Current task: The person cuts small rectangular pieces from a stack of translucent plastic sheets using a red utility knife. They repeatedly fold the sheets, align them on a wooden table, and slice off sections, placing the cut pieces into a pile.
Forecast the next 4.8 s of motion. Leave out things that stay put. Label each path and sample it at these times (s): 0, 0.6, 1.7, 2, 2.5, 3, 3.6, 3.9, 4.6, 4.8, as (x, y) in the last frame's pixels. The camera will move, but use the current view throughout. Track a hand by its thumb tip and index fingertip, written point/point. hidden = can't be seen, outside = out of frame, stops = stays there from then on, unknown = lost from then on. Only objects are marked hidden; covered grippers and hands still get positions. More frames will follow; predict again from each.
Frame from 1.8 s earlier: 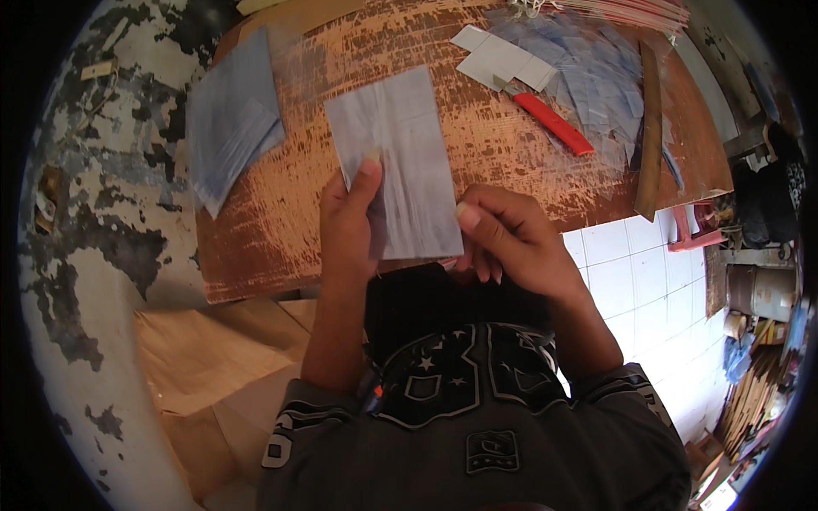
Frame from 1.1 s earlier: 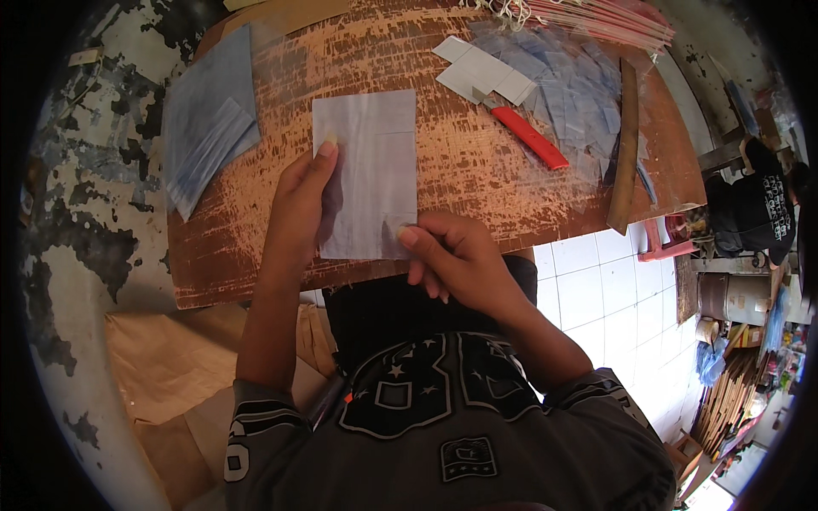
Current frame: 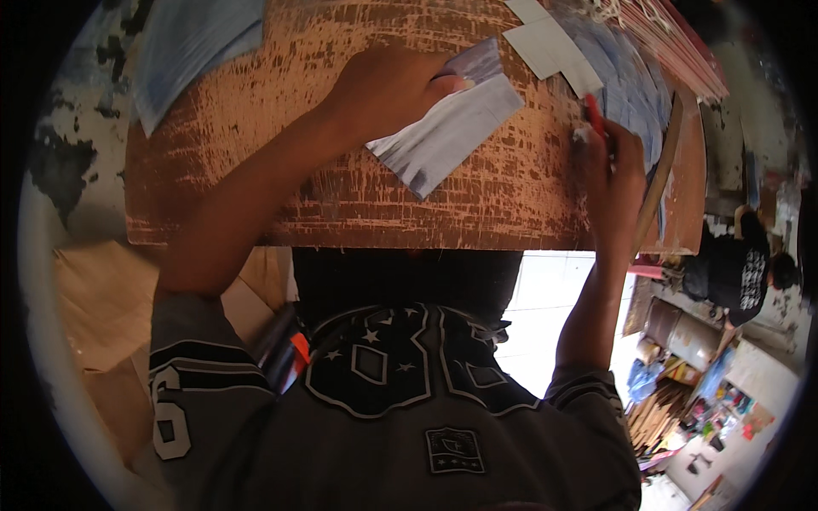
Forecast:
red utility knife: (597, 125) (463, 171) (464, 170) (465, 170) (464, 171) (472, 180) (482, 192) (485, 196) (490, 201) (491, 180)
right hand: (597, 138)/(603, 123) (500, 224)/(469, 166) (510, 214)/(472, 164) (509, 214)/(471, 164) (507, 217)/(471, 163) (514, 227)/(480, 176) (528, 246)/(491, 190) (530, 249)/(495, 192) (528, 242)/(500, 194) (526, 224)/(499, 175)

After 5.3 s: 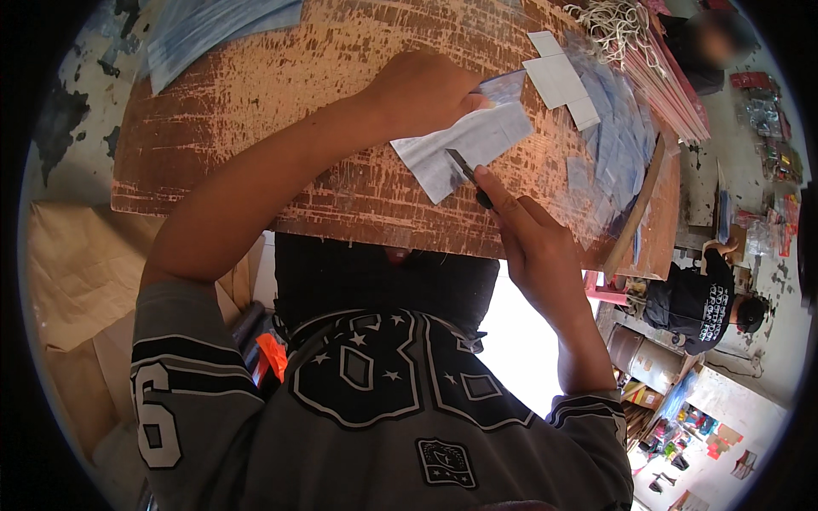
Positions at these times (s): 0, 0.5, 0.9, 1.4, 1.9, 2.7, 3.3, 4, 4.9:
red utility knife: (477, 181) (477, 185) (480, 194) (490, 212) (490, 188) (474, 182) (483, 201) (487, 209) (472, 178)
right hand: (507, 226)/(485, 172) (510, 235)/(488, 178) (515, 246)/(492, 189) (516, 252)/(499, 207) (518, 233)/(503, 187) (508, 228)/(485, 174) (518, 249)/(495, 195) (517, 250)/(500, 207) (506, 229)/(480, 170)

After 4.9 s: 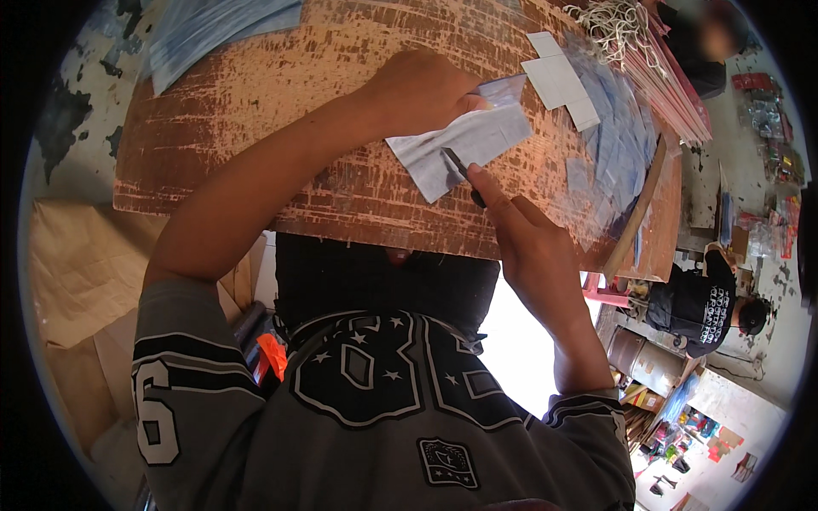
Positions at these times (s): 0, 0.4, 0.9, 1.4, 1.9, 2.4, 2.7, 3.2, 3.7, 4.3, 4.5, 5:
small stack of translucent plastic sheets: (458, 134) (460, 138) (460, 139) (458, 132) (461, 122) (495, 100) (520, 109) (450, 143) (396, 144) (399, 138) (407, 138) (445, 163)
red utility knife: (470, 179) (474, 189) (482, 202) (483, 209) (597, 160) (599, 164) (599, 174) stops
left hand: (480, 105)/(458, 97) (478, 108)/(459, 99) (479, 110)/(459, 99) (479, 105)/(453, 97) (475, 97)/(454, 90) (507, 64)/(483, 75) (509, 70)/(498, 75) (421, 109)/(438, 95) (351, 89)/(364, 66) (354, 89)/(367, 69) (365, 88)/(371, 66) (401, 121)/(404, 96)
right hand: (504, 230)/(479, 171) (507, 240)/(484, 181) (512, 248)/(491, 197) (520, 249)/(499, 208) (593, 175)/(614, 156) (593, 181)/(607, 166) (542, 203)/(511, 172) (502, 197)/(484, 197) (470, 192)/(472, 188) (471, 189)/(481, 174) (474, 192)/(483, 178) (515, 196)/(520, 184)

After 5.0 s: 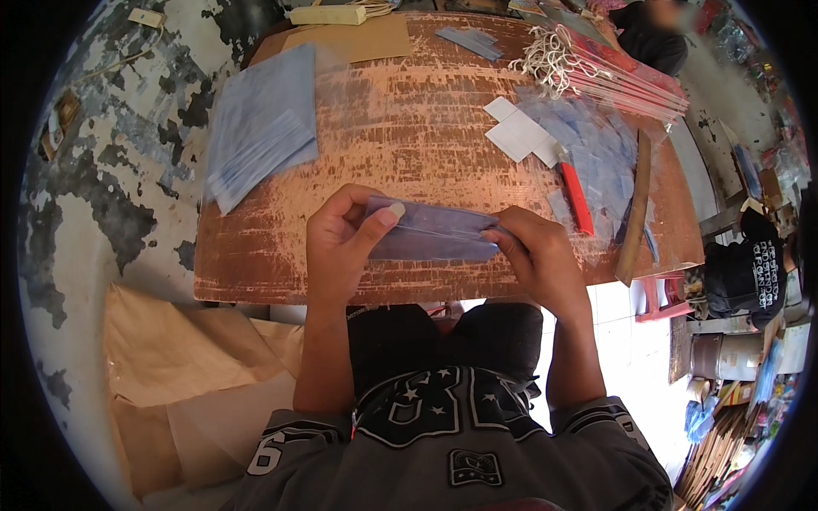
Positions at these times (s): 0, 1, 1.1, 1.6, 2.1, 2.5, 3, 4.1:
small stack of translucent plastic sheets: (429, 230) (433, 236) (432, 237) (434, 241) (434, 243) (438, 241) (442, 242) (444, 260)
left hand: (390, 211)/(390, 195) (373, 203)/(389, 211) (368, 207)/(384, 212) (362, 203)/(379, 208) (358, 210)/(375, 203) (404, 227)/(395, 211) (405, 223)/(397, 208) (427, 239)/(421, 231)
right hand: (491, 238)/(494, 228) (496, 244)/(489, 222) (493, 244)/(489, 222) (486, 237)/(490, 216) (488, 236)/(492, 215) (492, 234)/(497, 214) (496, 228)/(497, 210) (498, 260)/(500, 246)

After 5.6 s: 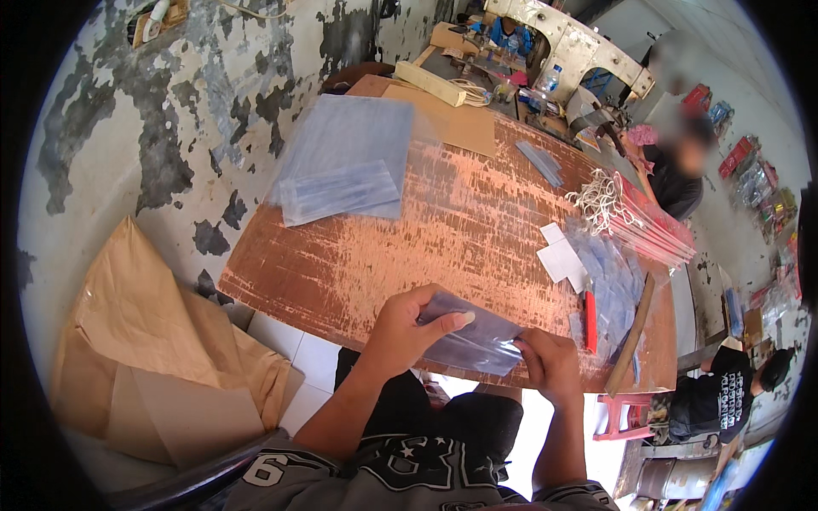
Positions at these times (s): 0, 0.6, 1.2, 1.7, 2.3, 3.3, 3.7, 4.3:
small stack of translucent plastic sheets: (469, 333) (480, 281) (474, 279) (489, 286) (496, 297) (511, 342) (508, 348) (509, 338)
left hand: (465, 323)/(462, 311) (489, 306)/(493, 295) (496, 302)/(492, 296) (505, 308)/(498, 300) (510, 313)/(502, 297) (510, 357)/(507, 331) (506, 362)/(501, 325) (506, 353)/(501, 329)
right hand: (517, 345)/(521, 342) (518, 320)/(515, 321) (512, 340)/(519, 324) (517, 347)/(518, 336) (524, 348)/(527, 330) (569, 322)/(553, 327) (568, 324)/(553, 337) (563, 327)/(546, 333)

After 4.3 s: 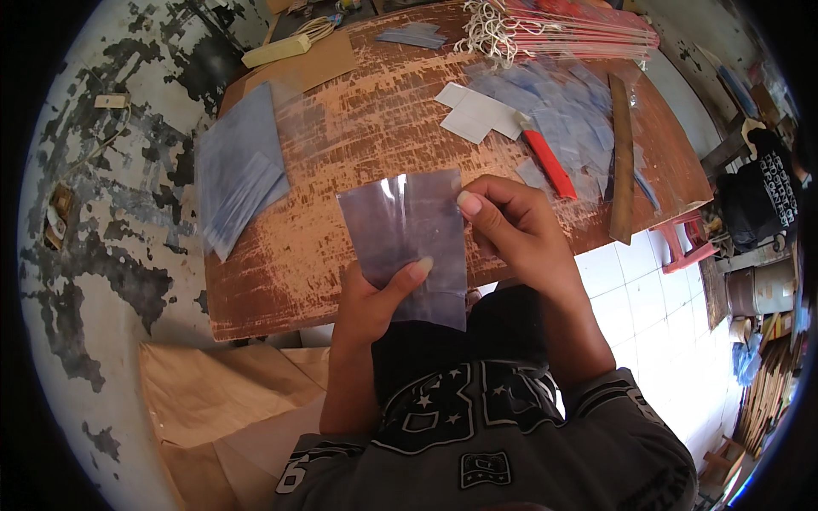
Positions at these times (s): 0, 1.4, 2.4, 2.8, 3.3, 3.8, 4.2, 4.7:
small stack of translucent plastic sheets: (412, 248) (421, 236) (430, 242) (428, 236) (429, 253) (427, 255) (428, 262) (422, 274)
left hand: (423, 264)/(416, 237) (386, 231)/(399, 216) (375, 224)/(392, 221) (375, 221)/(375, 203) (379, 222)/(362, 196) (378, 218)/(362, 198) (380, 223)/(366, 203) (370, 219)/(360, 205)
right hand: (461, 204)/(457, 218) (453, 231)/(451, 242) (462, 228)/(452, 236) (460, 228)/(453, 234) (460, 238)/(457, 249) (460, 244)/(455, 249) (463, 212)/(457, 167) (456, 219)/(448, 188)

